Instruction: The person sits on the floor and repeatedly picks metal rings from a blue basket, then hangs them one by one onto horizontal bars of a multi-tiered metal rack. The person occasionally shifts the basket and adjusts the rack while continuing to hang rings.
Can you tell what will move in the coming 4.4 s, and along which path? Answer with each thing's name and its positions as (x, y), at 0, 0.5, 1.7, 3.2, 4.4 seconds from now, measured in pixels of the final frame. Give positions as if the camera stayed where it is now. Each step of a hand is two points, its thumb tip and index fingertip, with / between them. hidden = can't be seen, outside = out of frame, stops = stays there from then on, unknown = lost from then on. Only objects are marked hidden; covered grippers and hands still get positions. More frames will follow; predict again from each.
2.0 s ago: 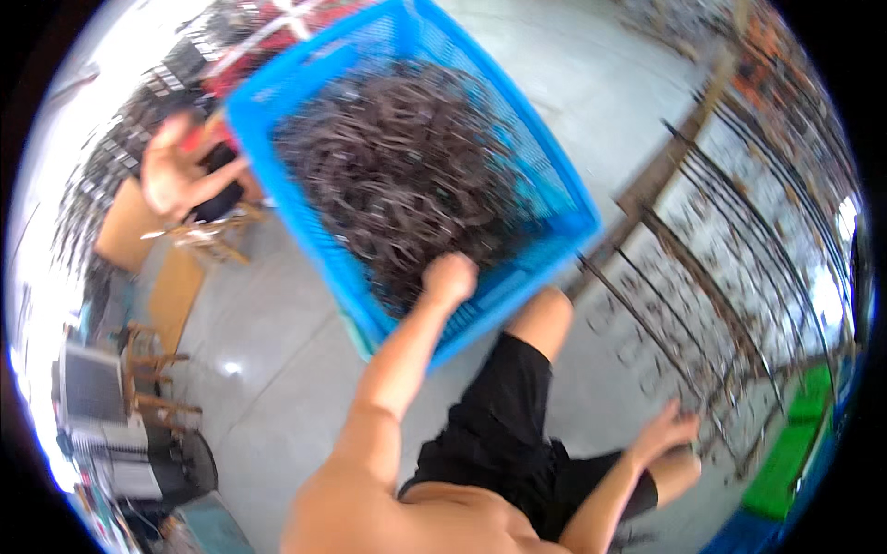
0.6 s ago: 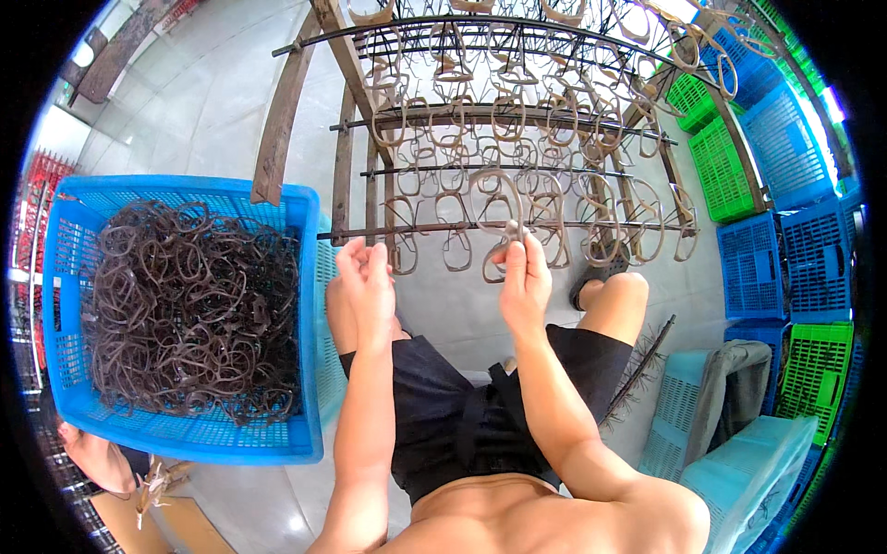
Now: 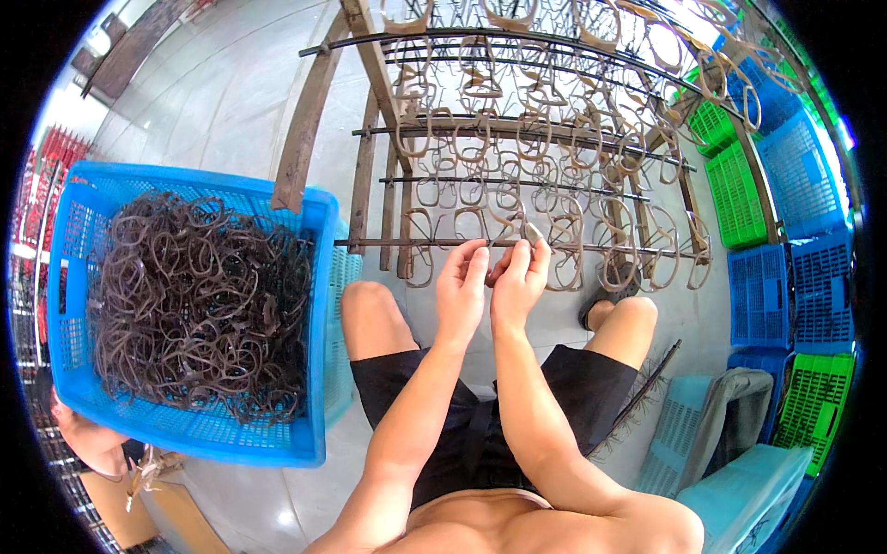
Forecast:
brown eyeglass frame: (509, 235) (508, 231) hidden (471, 244) (471, 244)
brown eyeglass frame: hidden hidden hidden (321, 276) (431, 238)
brown eyeglass frame: hidden hidden hidden (303, 321) (368, 253)
left hand: (481, 252)/(483, 242) (486, 253)/(486, 242) (482, 248)/(485, 252) (343, 331)/(318, 313) (412, 260)/(407, 253)
right hand: (523, 243)/(519, 243) (522, 239)/(520, 242) (510, 242)/(506, 250) (329, 294)/(331, 294) (451, 247)/(454, 238)

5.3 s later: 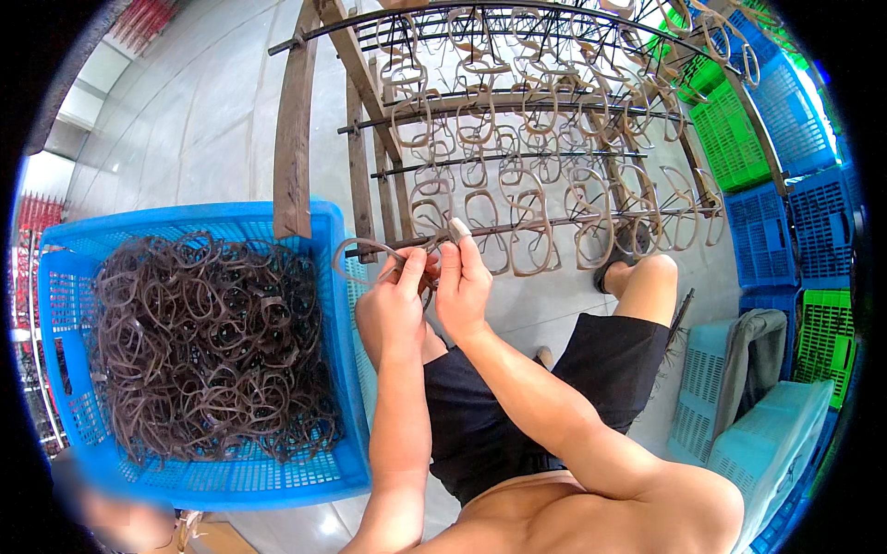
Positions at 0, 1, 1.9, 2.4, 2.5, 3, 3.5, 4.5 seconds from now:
metal hook rod loaded with eyeglass frames: (541, 224) (541, 224) (587, 209) (673, 58) (708, 20) outside hidden hidden
brown eyeglass frame: (435, 242) (512, 230) hidden hidden hidden hidden hidden hidden
brown eyeglass frame: (377, 263) (336, 231) (396, 260) (118, 147) (89, 112) (104, 293) (524, 340) (525, 250)
left hand: (414, 252)/(421, 252) (374, 223)/(378, 229) (415, 233)/(425, 229) outside unknown
right hand: (447, 246)/(453, 223) (544, 367)/(534, 322) (731, 213)/(742, 211) (805, 219)/(813, 212) (826, 205)/(830, 194) unknown

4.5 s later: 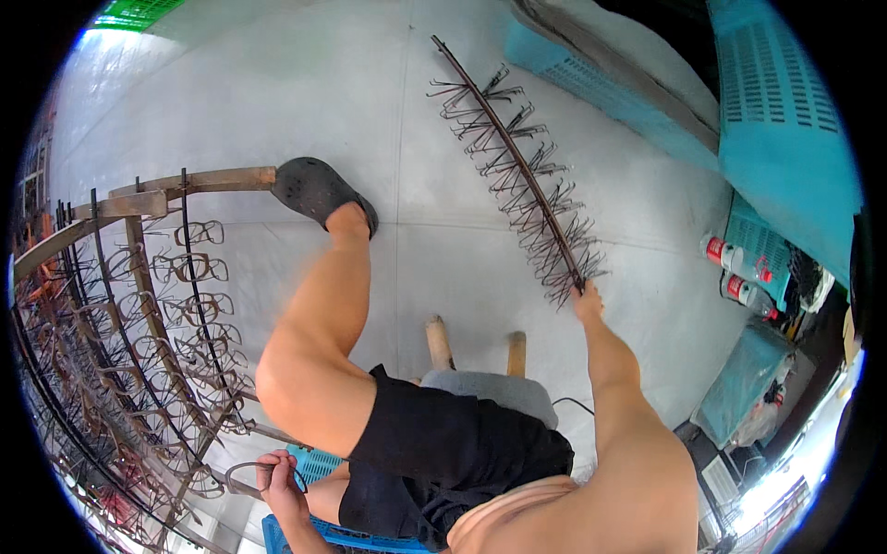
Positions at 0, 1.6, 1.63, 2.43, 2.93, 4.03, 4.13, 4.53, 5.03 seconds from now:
brown metal rod with wire hooks: (516, 155) (410, 24) (418, 29) (315, 342) (250, 329) (249, 320) stops
brown eyeglass frame: (263, 478) (303, 539) (305, 547) (265, 526) (287, 490) outside outside (259, 463) (219, 92)
left hand: (282, 462)/(274, 461) (331, 477)/(324, 491) (331, 478)/(325, 494) (220, 476)/(220, 470) (269, 463)/(270, 458) (316, 519)/(314, 514) (316, 520)/(312, 514) (317, 521)/(318, 521) (337, 502)/(336, 500)
right hand: (572, 288)/(585, 283) (518, 192)/(527, 201) (539, 206)/(548, 211) unknown

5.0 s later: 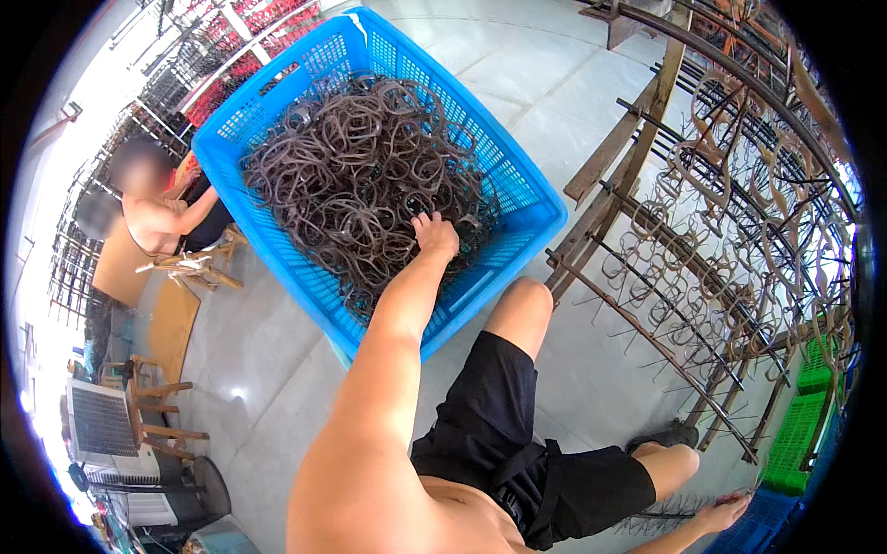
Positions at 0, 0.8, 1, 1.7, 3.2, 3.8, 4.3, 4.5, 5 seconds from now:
brown eyeglass frame: (737, 499) hidden hidden (749, 437) (745, 431) (755, 440) stops
bunch of brown eyeglass frames: hidden (443, 236) (464, 247) (434, 217) (583, 380) (603, 359) (584, 337) (564, 396) (544, 417)
left hand: (446, 238)/(443, 232) (443, 235)/(435, 231) (470, 261)/(467, 242) (436, 227)/(425, 220) (562, 374)/(576, 363) (588, 375)/(595, 356) (574, 379)/(571, 367) (558, 396)/(548, 391) (519, 439)/(555, 417)
right hand: (748, 497)/(749, 490) (766, 453)/(760, 451) (753, 454)/(759, 444) (752, 450)/(751, 443) (753, 438)/(751, 434) (702, 405)/(706, 399) (603, 349)/(623, 321) (581, 359)/(584, 341) (601, 376)/(588, 382)

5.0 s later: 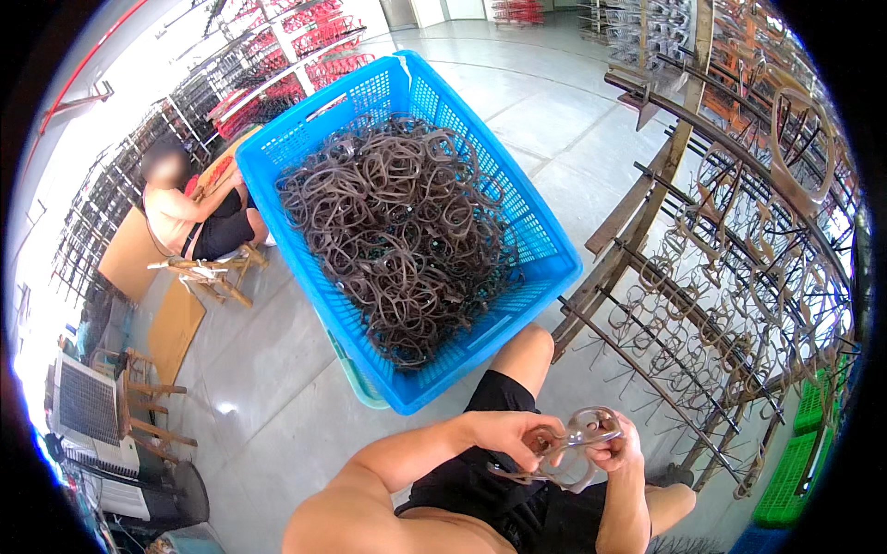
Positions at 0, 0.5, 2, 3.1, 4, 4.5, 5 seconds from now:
bunch of brown eyeglass frames: (554, 450) (575, 427) (569, 468) (620, 400) (608, 389) (609, 431) (602, 427)
brown eyeglass frame: hidden hidden hidden (633, 424) (665, 451) (716, 422) (719, 418)
left hand: (533, 467)/(566, 449) (582, 422)/(582, 430) (571, 451)/(574, 461) (613, 411)/(612, 411) (602, 392)/(605, 399) (596, 437)/(602, 435) (588, 424)/(595, 423)
right hand: (607, 413)/(594, 419) (654, 431)/(644, 432) (743, 442)/(735, 438) (633, 447)/(648, 434) (672, 453)/(670, 444) (723, 430)/(717, 426) (726, 429)/(718, 426)

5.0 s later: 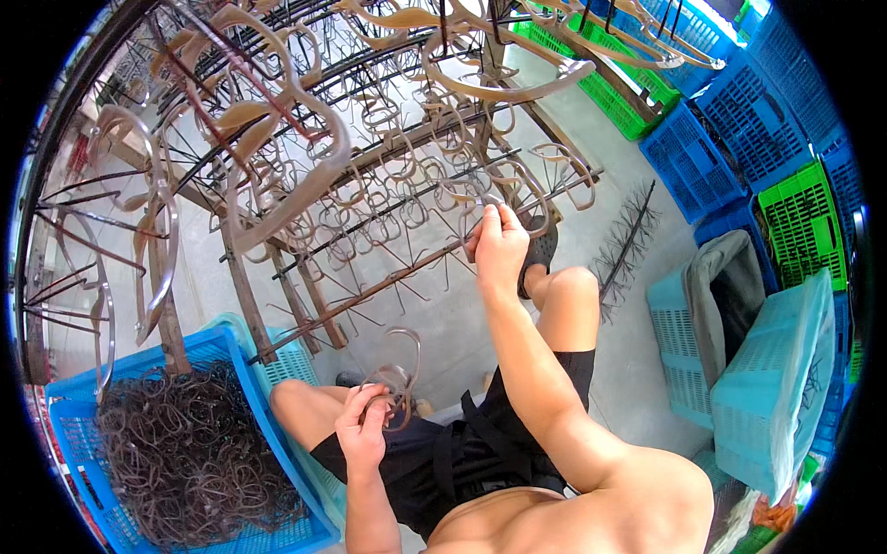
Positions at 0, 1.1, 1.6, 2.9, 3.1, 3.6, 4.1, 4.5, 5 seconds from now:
bunch of brown eyeglass frames: (392, 381) (392, 377) (356, 379) (339, 397) (346, 399) hidden hidden hidden hidden
brown eyeglass frame: hidden hidden (428, 285) (411, 254) (396, 263) stops
left hand: (380, 400)/(384, 389) (379, 397)/(384, 383) (383, 391)/(345, 369) (359, 403)/(339, 392) (345, 388)/(335, 376) (291, 338)/(272, 332) (291, 328)/(291, 323) (296, 333)/(297, 326) (298, 335)/(299, 330)
right hand: (488, 206)/(477, 216) (476, 211)/(477, 211) (433, 286)/(429, 286) (419, 245)/(420, 244) (412, 292)/(422, 272) (378, 272)/(375, 275) (384, 266)/(380, 273) (378, 267)/(373, 275) (376, 270)/(370, 280)

